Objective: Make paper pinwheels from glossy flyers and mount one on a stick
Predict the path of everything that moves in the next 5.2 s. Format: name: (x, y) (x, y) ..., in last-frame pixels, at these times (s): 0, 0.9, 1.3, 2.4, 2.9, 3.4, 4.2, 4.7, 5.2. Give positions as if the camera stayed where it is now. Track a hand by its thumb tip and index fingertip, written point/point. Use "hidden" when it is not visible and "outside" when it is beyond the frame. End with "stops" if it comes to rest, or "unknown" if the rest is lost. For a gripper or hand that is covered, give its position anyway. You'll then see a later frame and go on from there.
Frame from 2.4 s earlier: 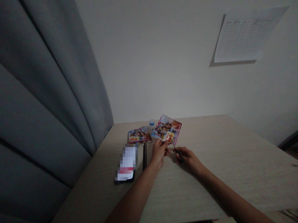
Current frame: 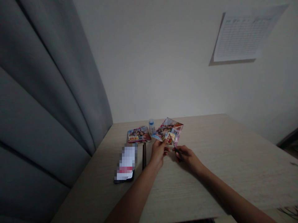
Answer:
colorful square glossy flyer: (169, 131) (166, 131) (168, 134) (177, 135) (177, 135) (173, 135) (174, 134) (174, 133) (168, 129)
dark-handled scissors: (176, 149) (177, 152) (188, 137) (191, 138) (190, 140) (186, 141) (182, 142) (182, 142) hidden
left hand: (169, 139)/(166, 140) (166, 137)/(163, 139) (166, 139)/(165, 140) (172, 143)/(171, 145) (175, 146)/(173, 144) (169, 140)/(168, 141) (174, 144)/(173, 143) (177, 148)/(174, 146) (172, 142)/(169, 142)
right hand: (176, 153)/(174, 151) (176, 157)/(174, 154) (189, 144)/(186, 136) (190, 143)/(191, 137) (188, 143)/(189, 137) (185, 144)/(186, 139) (182, 147)/(182, 140) (181, 147)/(181, 140) unknown

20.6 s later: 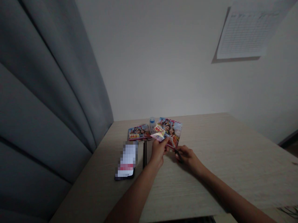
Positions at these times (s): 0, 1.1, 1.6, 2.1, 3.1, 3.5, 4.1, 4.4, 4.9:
colorful square glossy flyer: (168, 131) (162, 134) (170, 138) (173, 141) (176, 132) (173, 132) (168, 129) (166, 127) (165, 126)
dark-handled scissors: (176, 150) (189, 141) (187, 140) (185, 140) (189, 138) (187, 140) (183, 142) (184, 145) (180, 150)
left hand: (170, 137)/(167, 140) (169, 138)/(166, 141) (173, 143)/(170, 146) (172, 145)/(169, 146) (174, 142)/(173, 143) (172, 141)/(171, 141) (170, 140)/(168, 140) (168, 139)/(166, 140) (167, 138)/(165, 139)
right hand: (175, 155)/(174, 153) (187, 146)/(185, 141) unknown

